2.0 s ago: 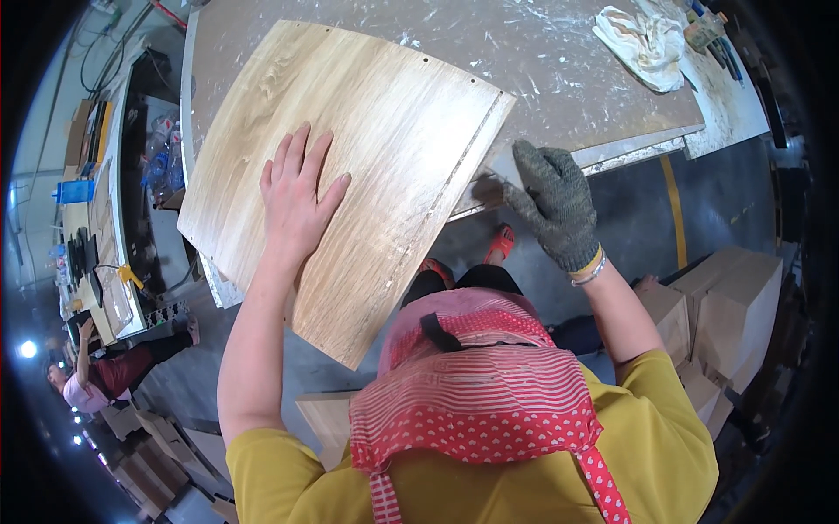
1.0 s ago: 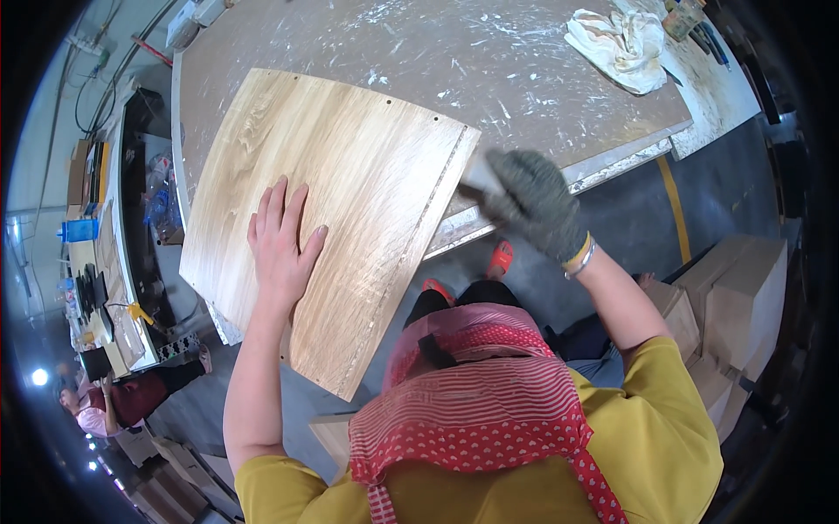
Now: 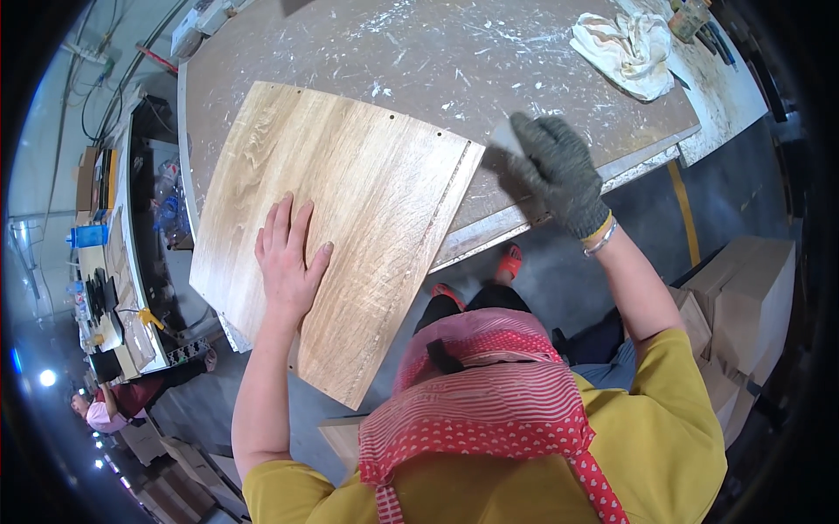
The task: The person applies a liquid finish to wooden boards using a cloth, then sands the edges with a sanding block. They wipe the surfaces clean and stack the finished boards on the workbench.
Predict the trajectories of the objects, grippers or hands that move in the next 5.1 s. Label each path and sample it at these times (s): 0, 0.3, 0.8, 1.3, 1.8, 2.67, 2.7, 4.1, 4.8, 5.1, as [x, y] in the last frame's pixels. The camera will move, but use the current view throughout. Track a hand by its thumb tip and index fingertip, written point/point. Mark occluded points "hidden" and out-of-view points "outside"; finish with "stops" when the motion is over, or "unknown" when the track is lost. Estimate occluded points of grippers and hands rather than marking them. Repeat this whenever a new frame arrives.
small pale sanding block: [506, 138] [506, 128] [509, 131] [482, 193] [484, 179] [467, 262] [471, 255] [396, 369] [385, 402] [378, 416]
right hand: [515, 165]/[514, 121] [513, 158]/[515, 114] [512, 164]/[518, 117] [498, 215]/[499, 164] [495, 221]/[499, 172] [474, 269]/[465, 222] [476, 263]/[471, 213] [413, 373]/[395, 347] [408, 415]/[382, 385] [394, 424]/[367, 401]

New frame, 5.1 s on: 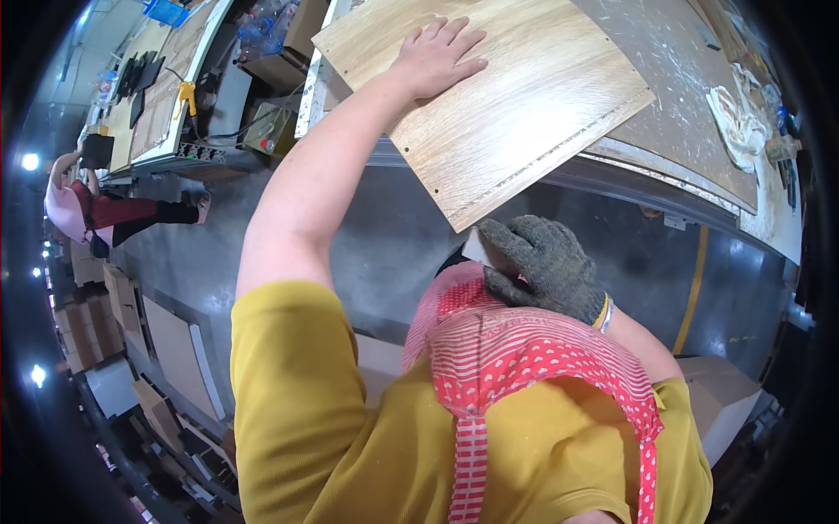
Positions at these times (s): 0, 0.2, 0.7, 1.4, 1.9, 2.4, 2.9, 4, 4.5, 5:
small pale sanding block: [485, 250] [457, 240] [484, 250] [457, 248] [474, 266] [673, 174] [700, 122] [651, 93] [742, 72] hidden
left hand: [487, 65]/[484, 31] [485, 65]/[482, 32] [489, 64]/[485, 30] [489, 63]/[485, 28] [487, 62]/[484, 29] [467, 70]/[468, 37] [522, 13]/outside [535, 24]/[512, 1] [509, 22]/[494, 1] [503, 24]/[485, 4]
right hand: [494, 270]/[488, 222] [478, 265]/[468, 224] [497, 279]/[487, 232] [479, 276]/[468, 235] [487, 283]/[479, 243] [674, 193]/[681, 173] [704, 140]/[702, 115] [664, 100]/[652, 74] [749, 97]/[744, 84] [759, 119]/[755, 117]

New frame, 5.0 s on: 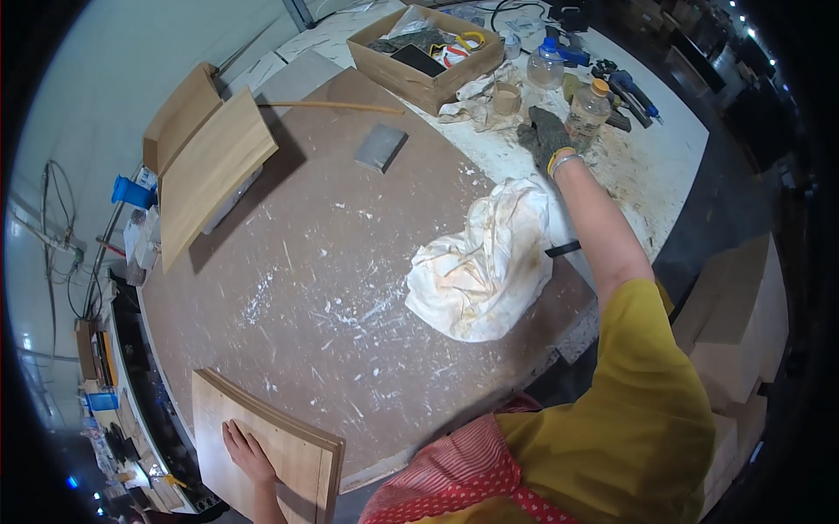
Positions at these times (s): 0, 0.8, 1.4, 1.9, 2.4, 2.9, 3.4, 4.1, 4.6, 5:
stained white cloth: [481, 266] [464, 283] [373, 420] [316, 477] [320, 432] [382, 447] [377, 464] [352, 430] [401, 478] [409, 435]
left hand: [246, 436]/[230, 423] [253, 431]/[233, 418] [252, 426]/[232, 412] [269, 472]/[249, 453] [274, 478]/[255, 458] [257, 451]/[244, 432] [290, 412]/[290, 407] [296, 411]/[294, 404] [292, 409]/[291, 404] [289, 408]/[289, 405]
right hand: [530, 109]/[525, 113] [528, 220]/[520, 195] [411, 345]/[402, 324] [328, 514]/[319, 511] [334, 447]/[313, 450] [383, 402]/[375, 374] [369, 449]/[355, 438] [335, 457]/[319, 448] [385, 427]/[373, 408] [371, 441]/[362, 435]

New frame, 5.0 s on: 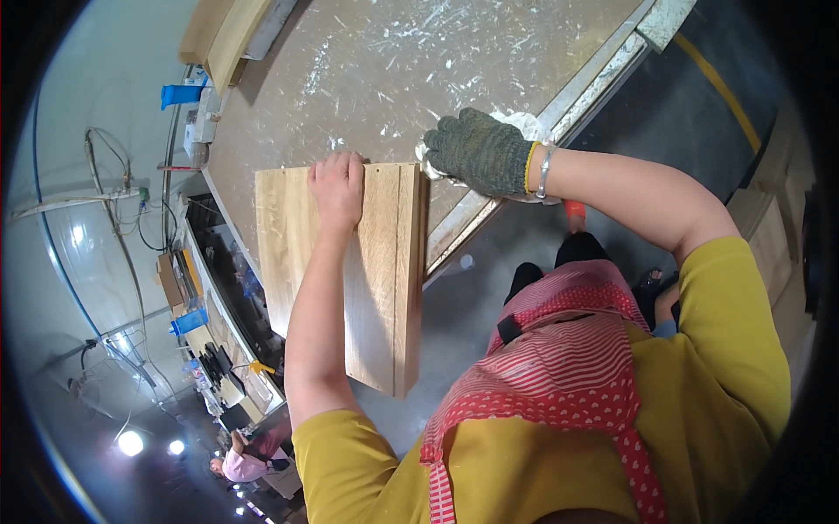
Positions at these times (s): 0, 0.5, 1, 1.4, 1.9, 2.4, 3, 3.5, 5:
stained white cloth: [505, 138] [547, 158] [492, 191] [491, 209] [498, 189] [453, 300] [428, 320] [438, 370] [456, 403]
left hand: [356, 159]/[358, 166] [320, 216]/[302, 196] [331, 260]/[313, 239] unknown
right hand: [459, 168]/[447, 163] [493, 125]/[467, 116] [412, 193]/[413, 179] [416, 225]/[415, 211] [423, 221]/[410, 208] [410, 274]/[404, 259] [430, 328]/[410, 313] [422, 343]/[407, 331] [451, 399]/[450, 383]

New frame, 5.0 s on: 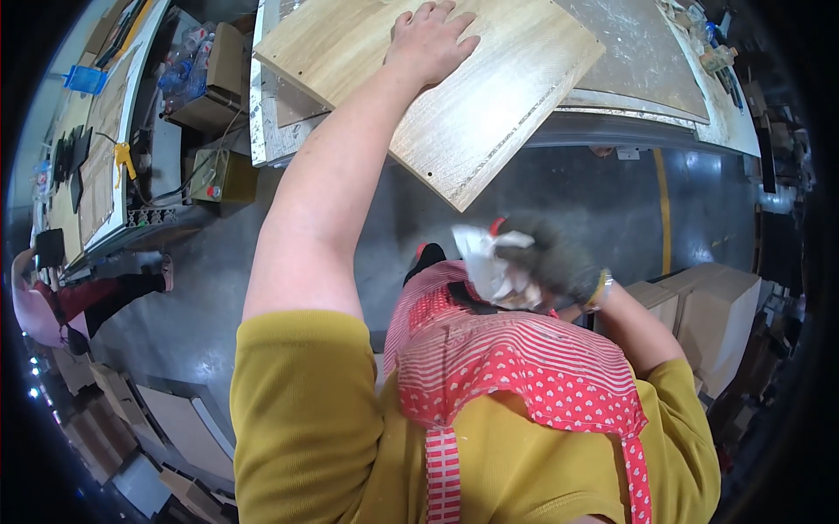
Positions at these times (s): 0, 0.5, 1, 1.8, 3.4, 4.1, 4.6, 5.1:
stained white cloth: [496, 266] [581, 233] [554, 211] [530, 169] [554, 141] [588, 119] [604, 101] [632, 80]
left hand: [472, 38]/[467, 12] [542, 222]/[539, 201] [559, 195]/[555, 176] [443, 45]/[429, 15] [508, 36]/[501, 8] [501, 37]/[494, 11] [495, 38]/[490, 10] [489, 38]/[487, 10]
right hand: [503, 253]/[497, 235] [593, 205]/[586, 173] [565, 231]/[587, 175] [482, 194]/[476, 183] [499, 151]/[505, 143] [538, 116]/[544, 103] [564, 82]/[561, 70] [595, 53]/[595, 40]

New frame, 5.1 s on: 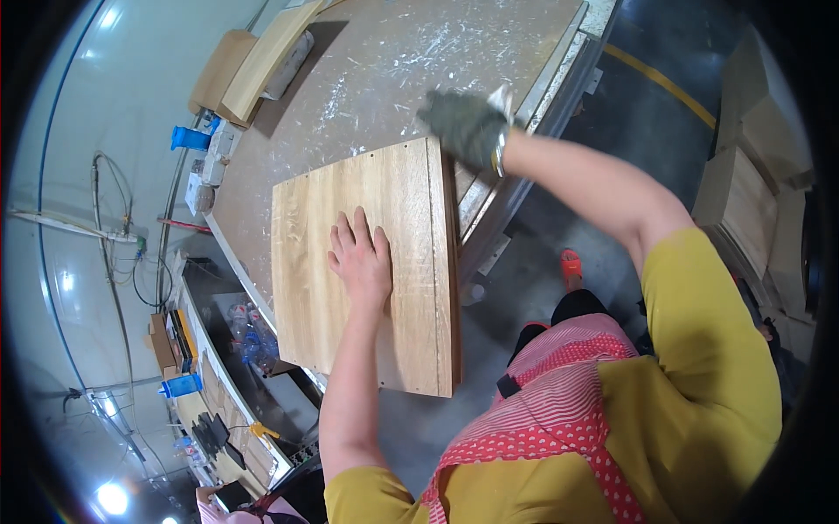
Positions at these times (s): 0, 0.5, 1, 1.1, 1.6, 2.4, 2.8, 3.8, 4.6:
stained white cloth: [490, 109] [457, 95] [447, 109] [428, 170] [454, 217] [496, 170] [485, 90] [524, 48] outside
plain light wooden board: [265, 59] [265, 59] [265, 59] [265, 59] [265, 59] [265, 59] [265, 59] [273, 55] [299, 46]
right hand: [443, 137]/[432, 124] [447, 111]/[443, 97] [451, 124]/[443, 106] [442, 198]/[435, 182] [445, 247]/[438, 223] [499, 184]/[488, 162] [494, 98]/[477, 85] [521, 45]/[518, 33] outside

